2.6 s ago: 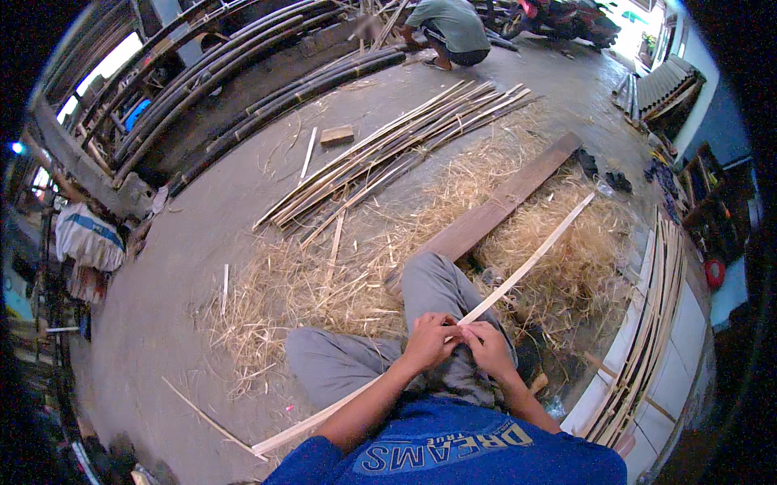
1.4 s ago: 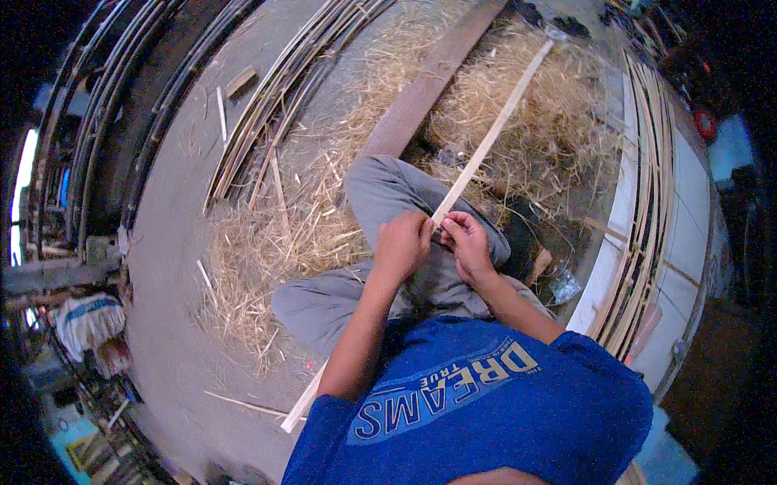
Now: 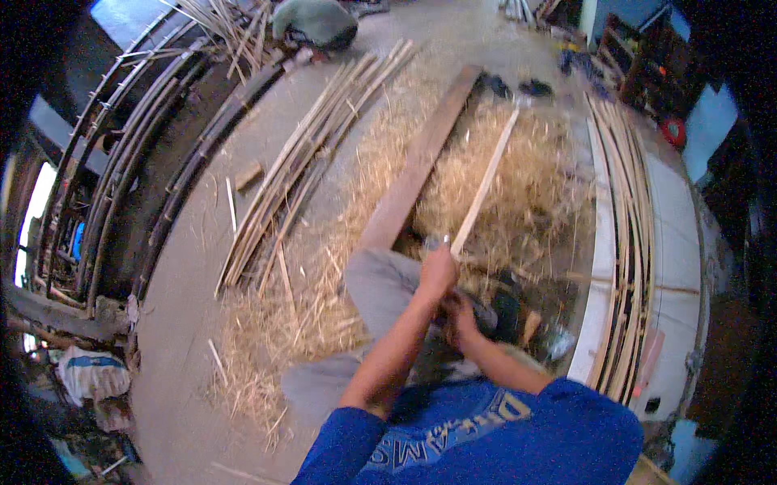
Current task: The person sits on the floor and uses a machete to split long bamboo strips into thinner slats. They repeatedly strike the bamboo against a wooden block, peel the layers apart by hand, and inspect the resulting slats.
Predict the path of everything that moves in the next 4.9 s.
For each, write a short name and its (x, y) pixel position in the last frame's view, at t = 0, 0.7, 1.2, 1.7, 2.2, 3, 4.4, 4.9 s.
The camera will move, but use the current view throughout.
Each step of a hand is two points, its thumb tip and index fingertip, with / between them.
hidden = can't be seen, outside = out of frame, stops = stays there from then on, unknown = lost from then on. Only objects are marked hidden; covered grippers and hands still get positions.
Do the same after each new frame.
split bamboo strip bundle: (450, 261) (442, 262) (427, 284) (428, 289) (419, 295) (409, 308) (427, 310) (425, 301)
left hand: (450, 260)/(444, 258) (450, 254)/(442, 253) (444, 252)/(432, 248) (445, 249)/(443, 254) (432, 249)/(435, 255) (403, 297)/(410, 291) (418, 313)/(418, 307) (417, 317)/(417, 307)
right hand: (443, 295)/(440, 291) (433, 298)/(432, 296) (430, 299)/(430, 297) (427, 303)/(429, 299) (420, 308)/(418, 302) (419, 297)/(432, 283) (427, 293)/(421, 297) (423, 293)/(418, 294)

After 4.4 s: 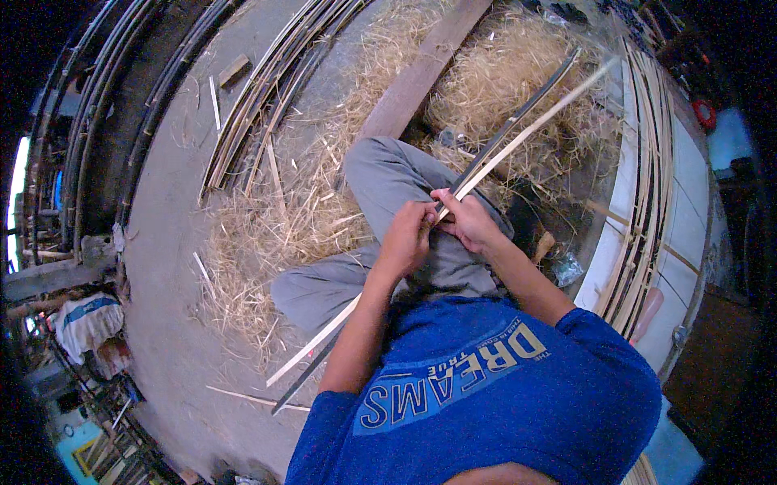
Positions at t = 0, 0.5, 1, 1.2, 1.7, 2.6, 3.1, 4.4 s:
split bamboo strip bundle: (442, 211) (440, 201) (439, 206) (427, 209) (428, 208) (431, 196) (431, 197) (475, 126)
left hand: (433, 214)/(433, 207) (432, 218)/(433, 207) (427, 221)/(424, 218) (418, 225)/(415, 223) (426, 234)/(424, 221) (421, 236)/(419, 227) (421, 238)/(419, 231) (390, 252)/(375, 259)
right hand: (442, 192)/(434, 196) (438, 192)/(431, 192) (437, 194)/(430, 189) (429, 195)/(420, 191) (424, 194)/(422, 202) (420, 190)/(419, 203) (430, 181)/(415, 192) (618, 90)/(529, 37)

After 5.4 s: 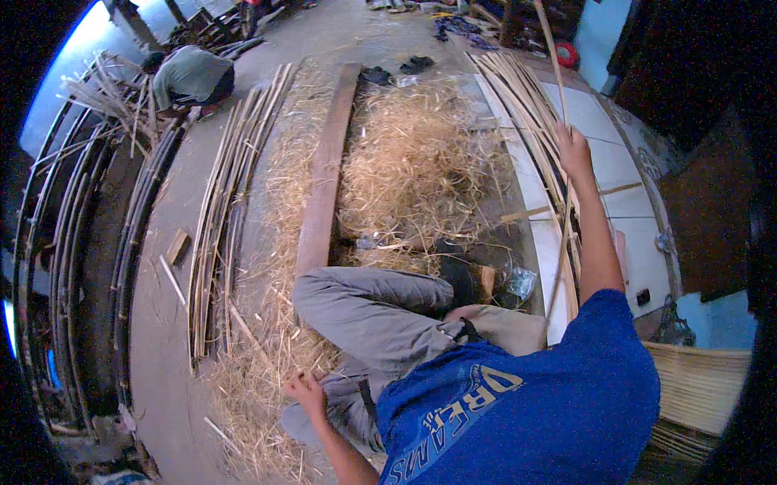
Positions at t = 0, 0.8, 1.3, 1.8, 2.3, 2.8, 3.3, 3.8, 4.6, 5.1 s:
split bamboo strip bundle: (569, 170) (577, 196) (535, 184) hidden hidden hidden hidden hidden hidden hidden
tied bamboo strip bundle: (233, 217) (233, 217) (233, 217) (233, 217) (233, 217) (241, 189) (250, 187) (248, 184) (268, 196) (268, 253)
machete with black handle: (379, 242) (379, 242) (379, 242) (370, 240) (379, 246) (385, 251) (390, 251) (389, 253) (381, 247) (370, 220)
left hand: (310, 374)/(302, 372) (296, 418)/(281, 423) (282, 467)/(284, 468) (149, 466)/(138, 461) (220, 292)/(201, 285) (249, 236)/(235, 229) (259, 223)/(243, 225) (253, 218)/(241, 226) (269, 252)/(257, 260) (204, 257)/(196, 260)
right hand: (556, 124)/(558, 134) (571, 193)/(581, 184) (445, 213)/(446, 209) (386, 250)/(385, 243) (395, 255)/(398, 236) (411, 260)/(412, 242) (409, 261)/(413, 243) (409, 263)/(413, 245) (401, 256)/(402, 238) (404, 222)/(401, 198)

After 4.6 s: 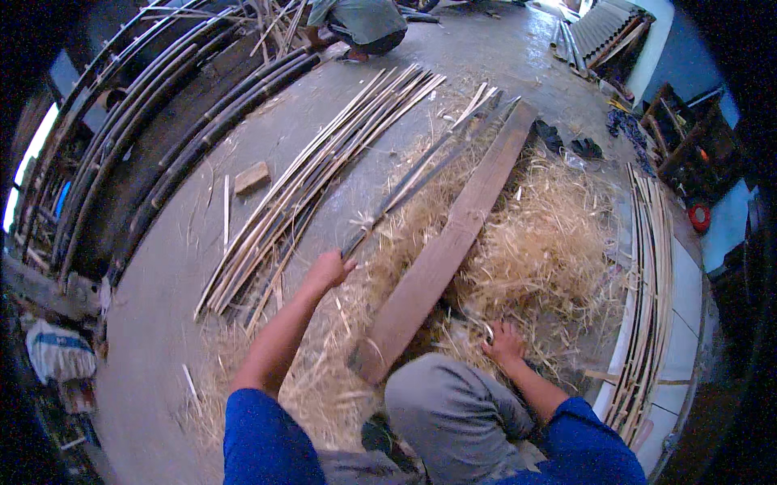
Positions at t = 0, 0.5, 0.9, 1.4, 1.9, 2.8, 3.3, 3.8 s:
tied bamboo strip bundle: (395, 204) (375, 296) stops
machete with black handle: (472, 324) (479, 290) (549, 311) (594, 245) (421, 256) (401, 285) (420, 276) (413, 287)
left hand: (358, 262)/(338, 259) (286, 249)/(271, 239) (290, 312)/(273, 304) (312, 288)/(309, 276) (300, 321)/(286, 317) (324, 355)/(320, 378) (321, 364)/(315, 387) (326, 369)/(313, 386)
right hand: (483, 341)/(495, 324) (506, 310)/(518, 286) (585, 325)/(587, 301) (616, 276)/(628, 251) (457, 274)/(456, 255) (427, 311)/(428, 291) (436, 305)/(439, 288) (434, 310)/(436, 294)

